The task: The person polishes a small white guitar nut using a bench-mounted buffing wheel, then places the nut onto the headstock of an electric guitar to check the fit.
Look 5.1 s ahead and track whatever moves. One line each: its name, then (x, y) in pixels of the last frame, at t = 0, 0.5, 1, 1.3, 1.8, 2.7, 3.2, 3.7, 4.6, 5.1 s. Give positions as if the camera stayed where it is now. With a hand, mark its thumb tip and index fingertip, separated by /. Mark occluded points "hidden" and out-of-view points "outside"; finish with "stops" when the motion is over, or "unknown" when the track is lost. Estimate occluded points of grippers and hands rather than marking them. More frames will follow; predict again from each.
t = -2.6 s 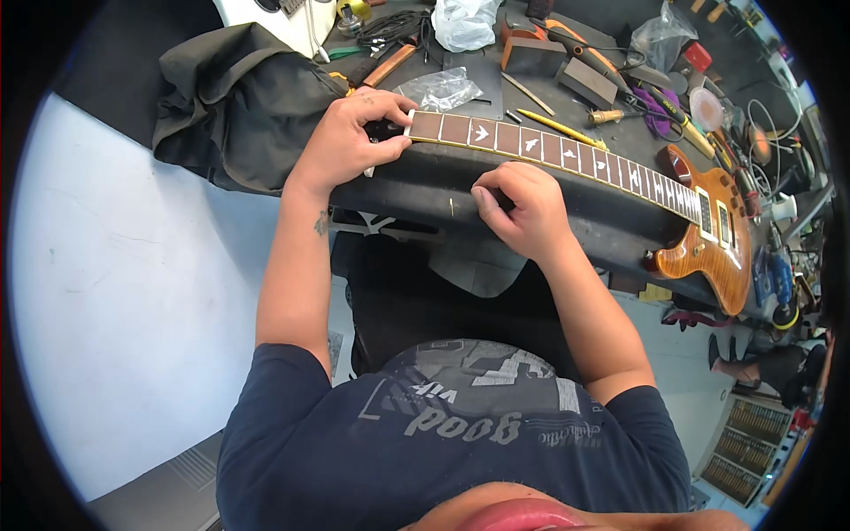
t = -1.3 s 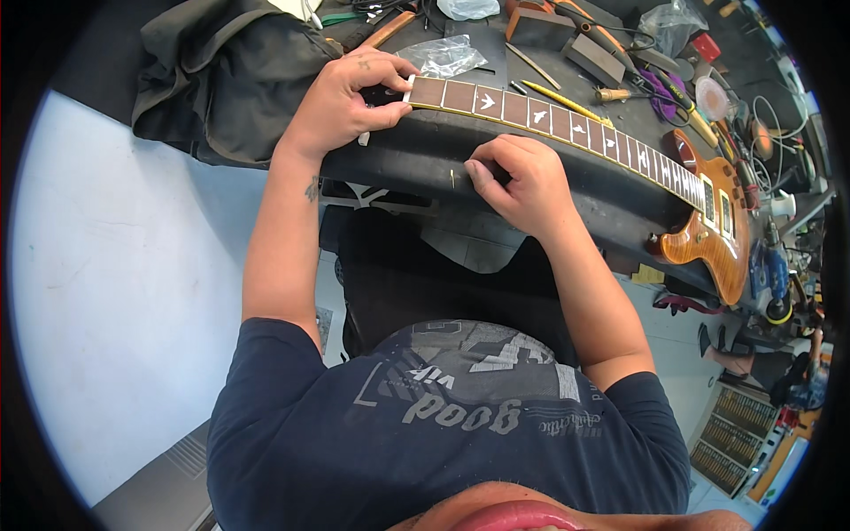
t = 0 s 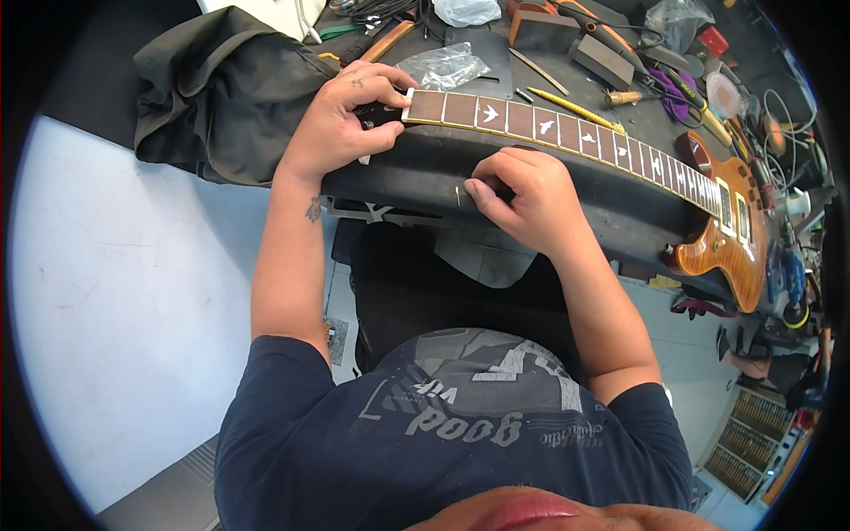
right hand: (476, 183)/(485, 178) (475, 184)/(484, 179) (474, 183)/(487, 177) (471, 184)/(479, 172) (432, 111)/(429, 101) (426, 113)/(419, 93) (434, 116)/(424, 90) (436, 123)/(427, 97) stops

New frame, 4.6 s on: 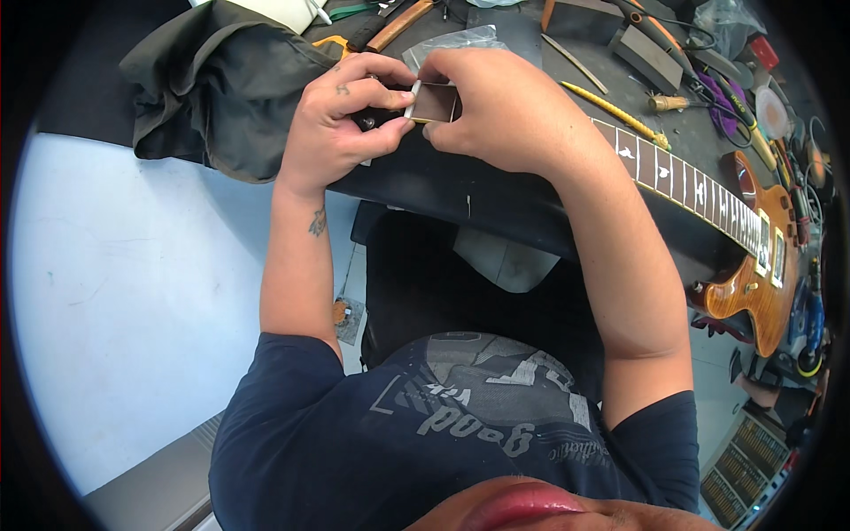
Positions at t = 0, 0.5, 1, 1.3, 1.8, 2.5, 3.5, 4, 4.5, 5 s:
small white guitar nut: (413, 100) (413, 99) (407, 100) (406, 102) (403, 104) (406, 104) (369, 88) (370, 98) (650, 292) (705, 333)
blue buffing machine with round disc: (807, 327) (807, 327) (807, 327) (807, 327) (807, 327) (807, 327) (807, 327) (807, 327) (807, 327) (810, 301)
left hand: (405, 120)/(411, 100) (405, 123)/(408, 102) (402, 125)/(408, 102) (400, 130)/(403, 106) (399, 132)/(400, 107) (403, 132)/(407, 105) (362, 115)/(349, 56) (346, 118)/(353, 100) (640, 296)/(659, 283) (696, 332)/(718, 324)
right hand: (446, 119)/(441, 87) (446, 121)/(442, 88) (454, 127)/(460, 111) (455, 127)/(463, 116) (452, 134)/(462, 120) (450, 135)/(459, 120) (455, 134)/(462, 122) (416, 86)/(431, 49) (735, 365)/(741, 356) (804, 306)/(823, 290)

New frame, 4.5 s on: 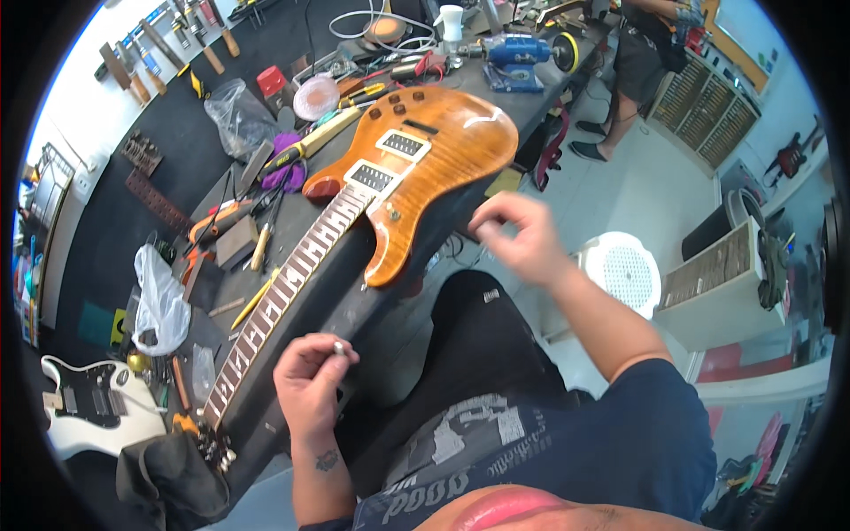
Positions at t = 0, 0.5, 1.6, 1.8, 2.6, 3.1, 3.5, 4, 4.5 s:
small white guitar nut: (340, 348) (369, 314) (493, 204) (491, 144) (487, 112) (488, 101) (478, 91) (466, 85) (469, 86)
blue buffing machine with round disc: (523, 54) (515, 55) (513, 79) (509, 80) (518, 78) (515, 78) (499, 73) stops
left hand: (342, 356)/(333, 341) (372, 320)/(358, 304) (492, 208)/(487, 205) (491, 148)/(486, 149) (486, 111)/(482, 110) (487, 97)/(484, 99) (477, 91)/(473, 90) (464, 84)/(462, 84) (468, 83)/(466, 83)
right hand: (485, 223)/(478, 215) (517, 65)/(509, 32) (491, 48)/(509, 36) (486, 46)/(504, 49) (547, 76)/(512, 40) (538, 65)/(512, 39) (530, 77)/(504, 37) (512, 78)/(499, 35) (516, 79)/(502, 38)

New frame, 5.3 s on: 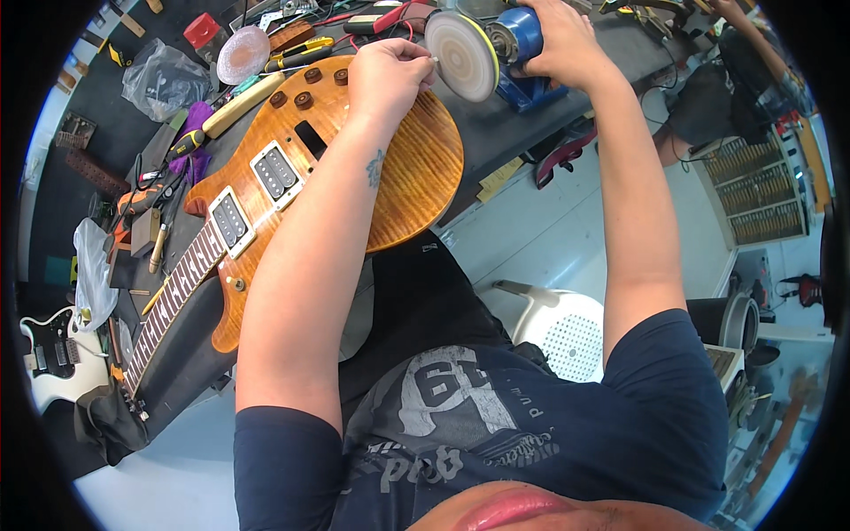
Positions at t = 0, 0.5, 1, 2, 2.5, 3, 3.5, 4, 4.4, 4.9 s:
small white guitar nut: (433, 61) (435, 59) (437, 60) (439, 63) (444, 65) (445, 68) (450, 72) (439, 63) stops
left hand: (433, 56)/(432, 54) (434, 56)/(433, 55) (435, 57)/(434, 56) (436, 59)/(437, 58) (440, 62)/(440, 60) (442, 65)/(442, 63) (447, 69)/(445, 67) (436, 58)/(436, 58) stops

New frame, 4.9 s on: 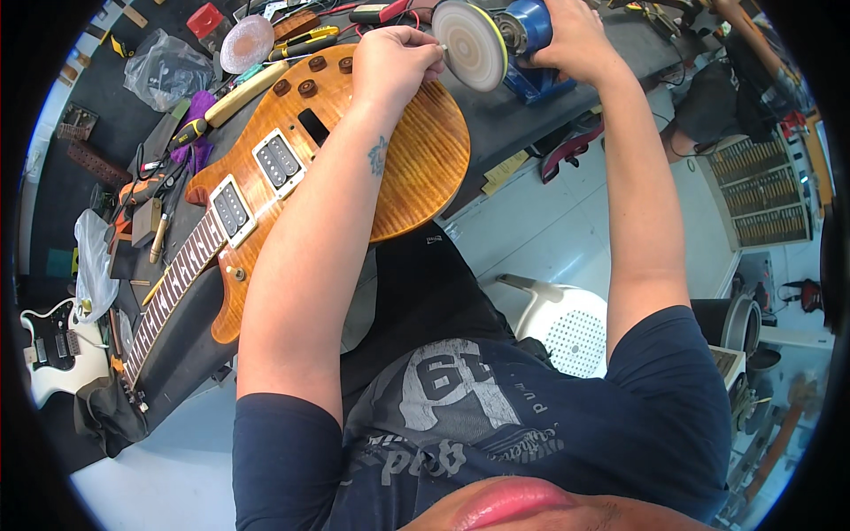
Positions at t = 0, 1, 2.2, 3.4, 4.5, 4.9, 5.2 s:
small white guitar nut: (442, 48) (449, 53) (447, 54) (252, 90) (194, 389) (134, 409) (132, 373)
left hand: (442, 43)/(440, 42) (444, 50)/(444, 49) (441, 50)/(442, 49) (224, 109)/(227, 73) (194, 403)/(189, 396) (143, 415)/(133, 413) (140, 383)/(122, 369)
right hand: (532, 54)/outside (534, 54)/outside (534, 54)/outside (569, 67)/outside (548, 125)/(552, 94) (279, 405)/(259, 418) (242, 385)/(227, 392)

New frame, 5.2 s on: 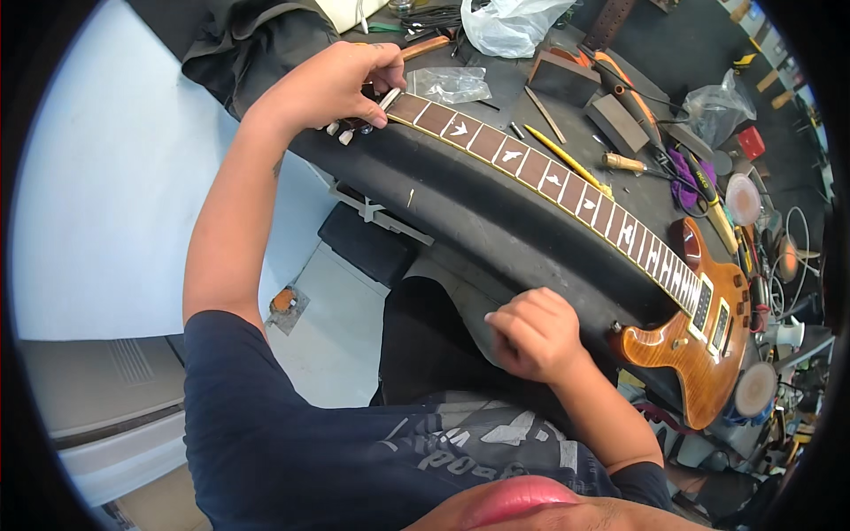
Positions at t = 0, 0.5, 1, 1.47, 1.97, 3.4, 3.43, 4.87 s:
left hand: (376, 116)/(390, 76) (381, 126)/(388, 100) stops

